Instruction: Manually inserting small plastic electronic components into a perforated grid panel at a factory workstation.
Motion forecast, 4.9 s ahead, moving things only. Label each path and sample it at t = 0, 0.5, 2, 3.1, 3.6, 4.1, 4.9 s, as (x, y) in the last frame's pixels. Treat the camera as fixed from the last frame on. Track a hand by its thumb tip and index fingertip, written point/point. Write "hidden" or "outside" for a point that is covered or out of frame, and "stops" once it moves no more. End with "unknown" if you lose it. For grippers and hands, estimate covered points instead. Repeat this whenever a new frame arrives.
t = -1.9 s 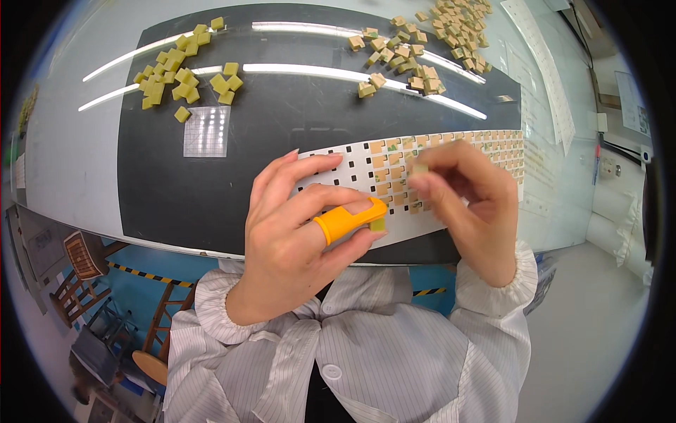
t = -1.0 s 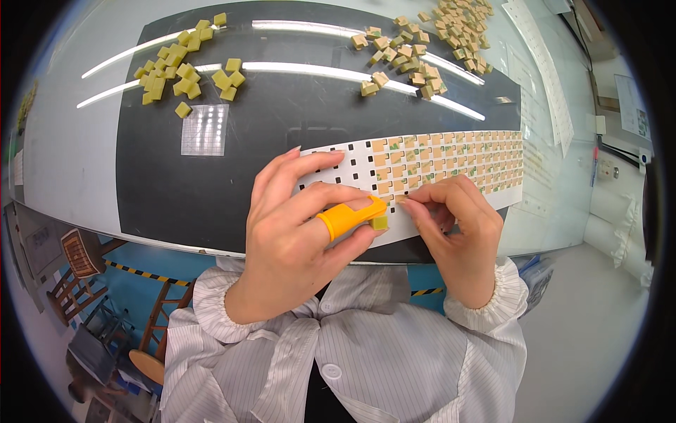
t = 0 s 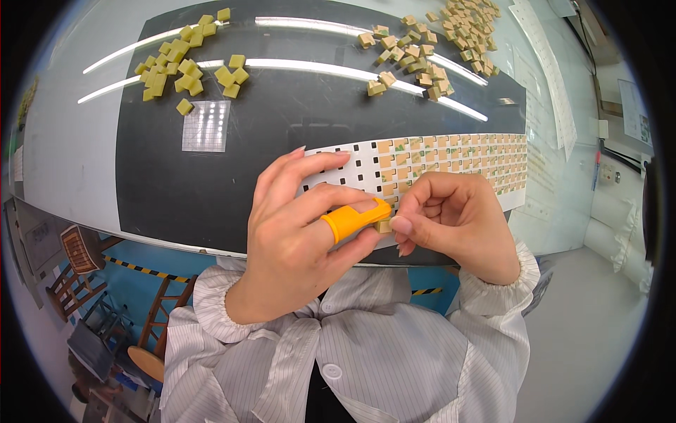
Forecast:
small yellow-green cube: hidden hidden (389, 223) (380, 228) hidden hidden (414, 180)
right hand: (392, 225)/(402, 224) (390, 228)/(400, 222) (405, 209)/(413, 200) (392, 225)/(394, 229) (391, 224)/(397, 228) (390, 224)/(397, 225) (418, 187)/(417, 187)

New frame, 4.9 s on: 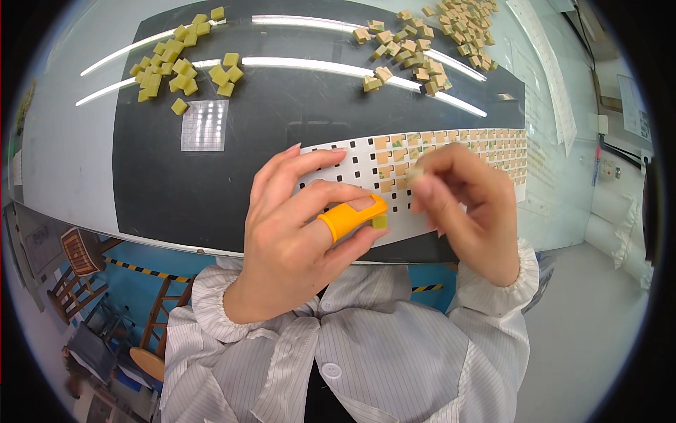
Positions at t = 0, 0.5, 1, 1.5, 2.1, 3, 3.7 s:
right hand: (419, 181)/(418, 181) (416, 195)/(423, 184) (412, 185)/(423, 183) (388, 221)/(395, 222) (391, 217)/(396, 220) (385, 233)/(395, 213) (407, 191)/(408, 180)

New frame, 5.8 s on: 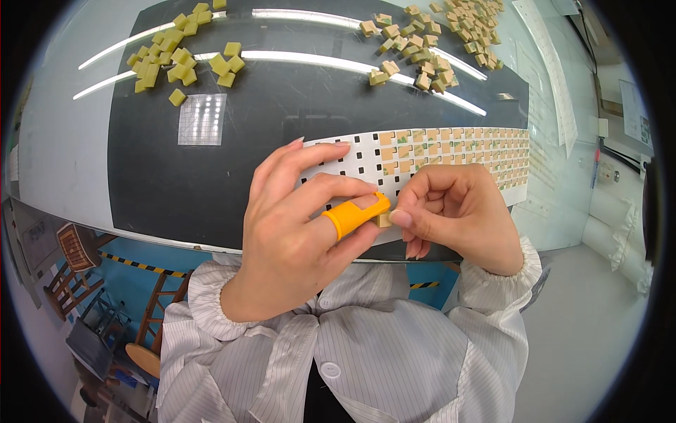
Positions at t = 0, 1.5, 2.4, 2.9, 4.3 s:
left hand: (361, 226)/(373, 204) (363, 220)/(358, 206) unknown
right hand: (396, 215)/(399, 220) (407, 172)/(410, 163) (389, 215)/(400, 218) (392, 216)/(401, 215) (391, 221)/(398, 212)

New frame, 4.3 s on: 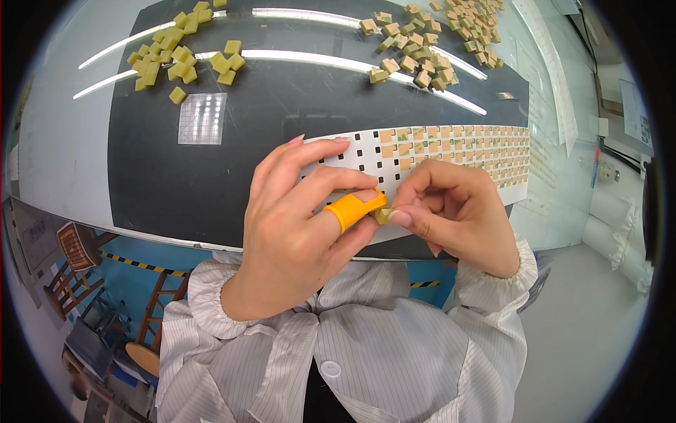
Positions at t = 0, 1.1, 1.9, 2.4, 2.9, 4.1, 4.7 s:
small yellow-green cube: hidden (388, 210) (380, 214) (381, 214) (382, 214) hidden (456, 113)
right hand: (394, 219)/(401, 209) (424, 169)/(430, 163) (395, 209)/(400, 217) (394, 210)/(400, 215) (394, 208)/(401, 214) (438, 132)/(438, 112) (402, 163)/(408, 152)

